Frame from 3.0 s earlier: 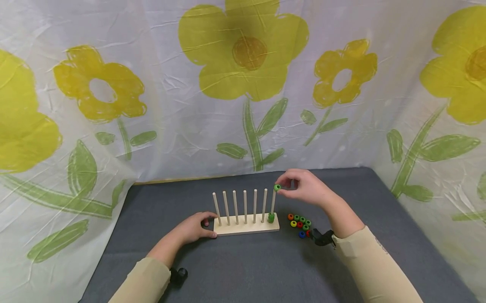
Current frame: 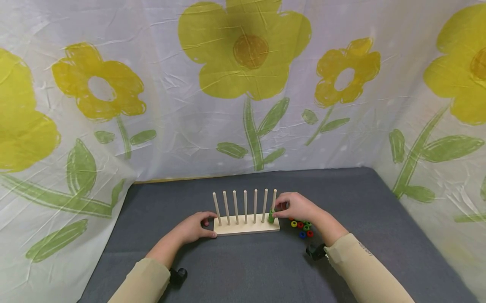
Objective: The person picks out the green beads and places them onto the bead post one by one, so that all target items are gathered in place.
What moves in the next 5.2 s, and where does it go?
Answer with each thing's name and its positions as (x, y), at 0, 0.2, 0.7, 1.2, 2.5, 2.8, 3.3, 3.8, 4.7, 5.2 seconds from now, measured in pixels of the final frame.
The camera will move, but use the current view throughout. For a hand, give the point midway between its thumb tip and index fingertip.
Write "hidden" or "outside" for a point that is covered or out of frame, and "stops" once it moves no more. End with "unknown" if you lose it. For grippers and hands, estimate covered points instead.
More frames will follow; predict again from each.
green bead: (308, 224) (308, 224) (308, 224) (308, 224) (308, 224) (308, 224) (309, 223) (307, 219) (300, 207) (294, 200)
right hand: (267, 213) (267, 213) (268, 211) (287, 215) (302, 222) (301, 223) (301, 223) (300, 220) (293, 209) (287, 202)

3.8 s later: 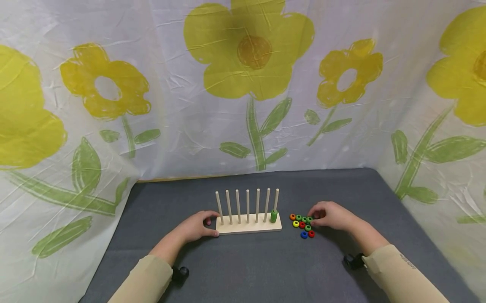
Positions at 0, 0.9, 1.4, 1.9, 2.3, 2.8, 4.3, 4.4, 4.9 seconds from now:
green bead: (309, 219) (302, 207) (296, 200) (290, 192) (285, 187) (280, 187) (276, 192) (277, 193) (276, 196)
right hand: (302, 220) (295, 209) (290, 201) (284, 194) (279, 189) (275, 189) (271, 194) (271, 195) (271, 198)

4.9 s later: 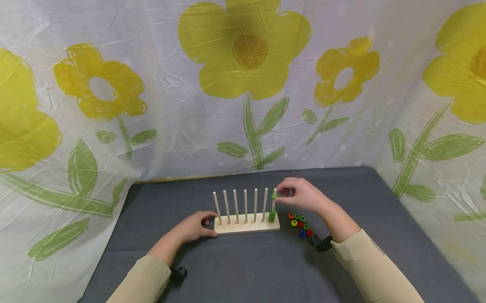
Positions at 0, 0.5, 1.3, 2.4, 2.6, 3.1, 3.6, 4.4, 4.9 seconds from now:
green bead: (274, 196) (274, 201) (272, 209) stops
right hand: (269, 198) (268, 202) (267, 209) (273, 208) (278, 211) (298, 217) (304, 223) (301, 225) (300, 227)

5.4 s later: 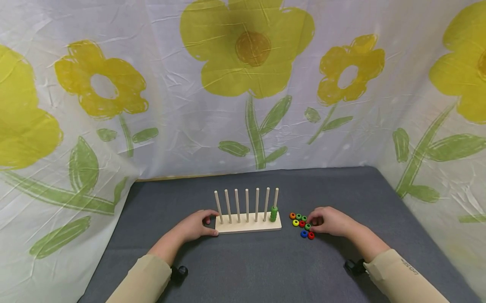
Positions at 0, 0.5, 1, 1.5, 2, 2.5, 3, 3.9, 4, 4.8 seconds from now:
green bead: (308, 226) (310, 222) (309, 216) (305, 208) (302, 203) (298, 197) (292, 190) (279, 187) (279, 187) (276, 192)
right hand: (301, 226) (303, 222) (303, 217) (299, 210) (296, 204) (292, 199) (286, 192) (274, 189) (274, 189) (271, 193)

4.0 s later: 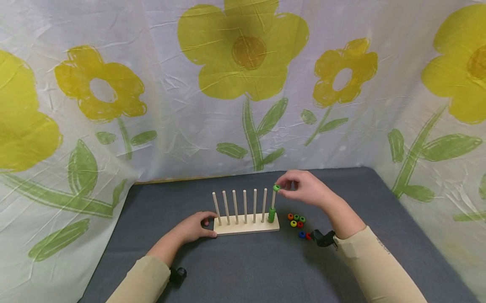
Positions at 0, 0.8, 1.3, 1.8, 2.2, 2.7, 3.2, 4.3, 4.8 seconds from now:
green bead: (276, 188) (273, 193) (273, 201) (272, 206) stops
right hand: (272, 190) (269, 194) (268, 202) (267, 207) (267, 208) (271, 206) (285, 209) (296, 218) (295, 218)

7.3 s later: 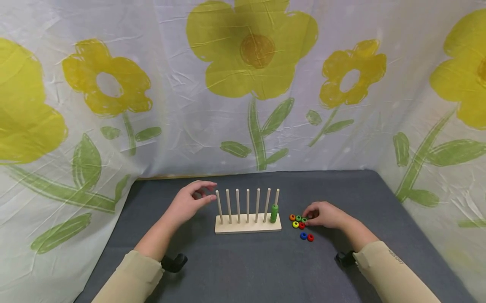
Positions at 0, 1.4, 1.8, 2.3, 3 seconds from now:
green bead: (305, 221) (302, 202) (289, 188) (278, 188) (277, 192)
left hand: (212, 190) (215, 192) (215, 192) (214, 195) (212, 220)
right hand: (297, 220) (295, 204) (283, 191) (272, 190) (271, 193)

